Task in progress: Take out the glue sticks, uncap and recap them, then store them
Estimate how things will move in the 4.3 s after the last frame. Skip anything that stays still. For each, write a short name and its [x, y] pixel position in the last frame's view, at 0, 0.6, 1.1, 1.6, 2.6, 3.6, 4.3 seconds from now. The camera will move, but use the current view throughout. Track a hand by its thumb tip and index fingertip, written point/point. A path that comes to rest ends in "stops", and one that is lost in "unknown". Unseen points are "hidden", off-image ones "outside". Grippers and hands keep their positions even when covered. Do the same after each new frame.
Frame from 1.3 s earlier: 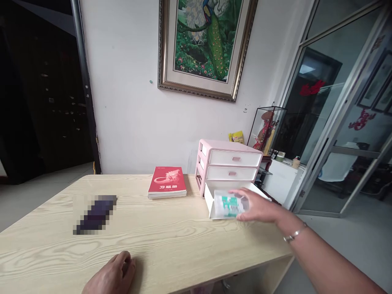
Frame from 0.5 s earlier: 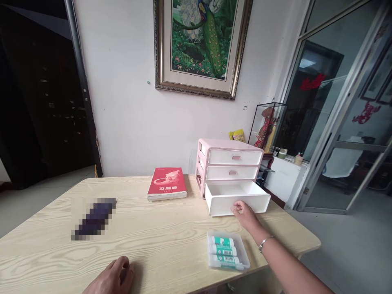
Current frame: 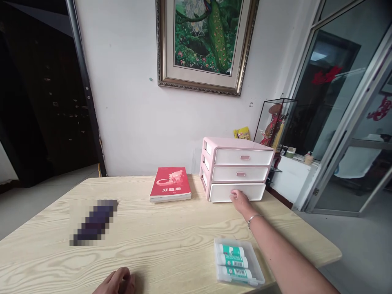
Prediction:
clear plastic box: [238, 262] [238, 262] [207, 258] [188, 255] [186, 247] [186, 247] [186, 251]
green and white glue stick: [231, 250] [231, 250] [204, 246] [187, 245] [185, 241] stops
green and white glue stick: [233, 261] [233, 261] [204, 257] [186, 255] hidden hidden [185, 256]
green and white glue stick: [235, 273] [235, 273] [205, 268] [187, 267] hidden hidden [185, 270]
right hand: [231, 195]/[230, 192] [234, 227]/[231, 212] [221, 283]/[210, 248] [200, 275]/[193, 248] [193, 274]/[182, 253] [192, 264]/[186, 246] [199, 261]/[194, 245]

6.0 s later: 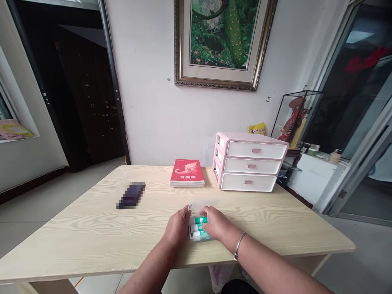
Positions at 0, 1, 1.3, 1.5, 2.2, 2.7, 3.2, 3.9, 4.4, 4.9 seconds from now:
clear plastic box: [203, 226] [206, 228] [204, 228] [203, 228] [203, 228] [203, 228] [203, 228] [204, 228] [207, 231] [207, 234]
green and white glue stick: [200, 220] [195, 222] [184, 222] [187, 224] [177, 231] [183, 203] [189, 203] [184, 199] stops
green and white glue stick: [198, 227] [198, 227] [198, 227] [201, 228] [192, 225] [181, 198] [186, 198] [182, 192] stops
green and white glue stick: [200, 234] [200, 234] [200, 234] [200, 234] [200, 234] [204, 240] [203, 237] [204, 236] [226, 189] [199, 193]
left hand: [190, 211]/[194, 211] [191, 228]/[193, 221] [186, 229]/[185, 229] [191, 231]/[191, 229] [192, 222]/[190, 228] [175, 204]/[178, 202] [185, 207]/[187, 200] [189, 221]/[190, 212] [194, 225]/[191, 212] [192, 227]/[193, 215]
right hand: [206, 225]/[201, 214] [212, 218]/[207, 213] unknown

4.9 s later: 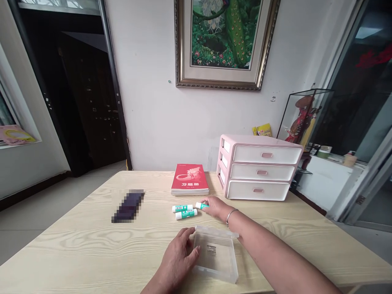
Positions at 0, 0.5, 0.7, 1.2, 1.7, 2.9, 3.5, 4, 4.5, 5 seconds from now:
clear plastic box: [214, 256] [214, 253] [216, 253] [252, 228] [259, 225] stops
green and white glue stick: [186, 214] [186, 214] [186, 214] [186, 214] [186, 214] [181, 198] stops
green and white glue stick: [203, 205] [210, 206] [210, 206] [210, 206] [210, 206] [201, 199] [191, 199] [196, 209] [196, 211] [190, 208]
left hand: [196, 247]/[197, 230] [196, 243]/[197, 231] [200, 245]/[198, 231] [199, 241]/[197, 231] [195, 238]/[197, 234] [184, 201]/[184, 196] [192, 208]/[191, 200] [196, 217]/[195, 214] [201, 217]/[196, 223] [191, 214]/[190, 212]
right hand: [203, 211]/[199, 204] [240, 222]/[231, 214] [236, 246]/[231, 230] [261, 212]/[258, 215] [283, 215]/[283, 202] [201, 200]/[199, 202] [196, 201]/[191, 204] [196, 202]/[195, 208] [198, 207]/[192, 209] [210, 195]/[209, 193]

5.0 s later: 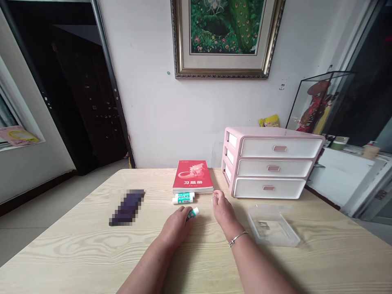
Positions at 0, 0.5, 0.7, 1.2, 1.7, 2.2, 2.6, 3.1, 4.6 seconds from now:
green and white glue stick: [183, 200] [183, 200] [183, 200] [185, 200] [185, 193] [199, 202] [203, 211] [189, 198] [191, 205]
left hand: [195, 216]/[194, 214] [193, 215]/[197, 207] [185, 205]/[188, 199] [182, 205]/[185, 200] [187, 194]/[188, 189] [204, 205]/[201, 196] [207, 215]/[204, 214] [193, 202]/[192, 201] [178, 205]/[183, 197]
right hand: [215, 195]/[214, 193] [211, 205]/[209, 197] [211, 205]/[210, 197] [217, 197]/[215, 192] [210, 194]/[204, 195] [208, 193]/[204, 197] [207, 200]/[202, 200] [220, 191]/[217, 190] [218, 200]/[216, 197]

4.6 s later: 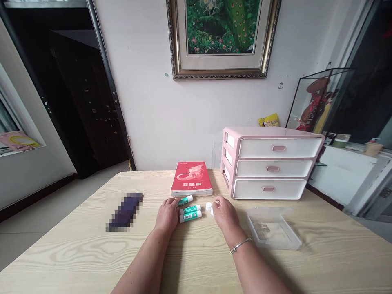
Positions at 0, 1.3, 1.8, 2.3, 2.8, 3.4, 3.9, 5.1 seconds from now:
green and white glue stick: [184, 201] [180, 204] [180, 204] [187, 200] [200, 215] [196, 226] [190, 231] [191, 216]
left hand: [177, 208]/[182, 200] [176, 211]/[181, 202] [177, 211]/[181, 203] [182, 204]/[185, 197] [202, 220]/[205, 211] [204, 219]/[202, 230] [198, 221]/[202, 234] [188, 203]/[192, 201]
right hand: [217, 203]/[215, 200] [219, 207]/[216, 205] [220, 206]/[217, 204] [216, 198]/[210, 200] [210, 201]/[207, 205] [205, 210]/[200, 211] [213, 205]/[209, 208] [210, 225]/[202, 214]

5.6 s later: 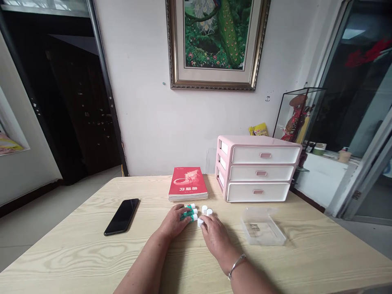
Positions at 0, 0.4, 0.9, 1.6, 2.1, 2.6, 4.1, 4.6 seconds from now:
left hand: [190, 218]/[191, 209] [187, 217]/[189, 209] [182, 216]/[183, 217] [157, 200]/[164, 251] [143, 209]/[155, 277] [145, 197]/[155, 255] [166, 188]/[168, 223] [162, 192]/[165, 228]
right hand: [205, 225]/[198, 220] [207, 223]/[202, 217] [205, 219]/[205, 220] [226, 195]/[229, 240] [243, 196]/[245, 256] [248, 188]/[243, 240] [220, 186]/[216, 217] [221, 187]/[217, 220]

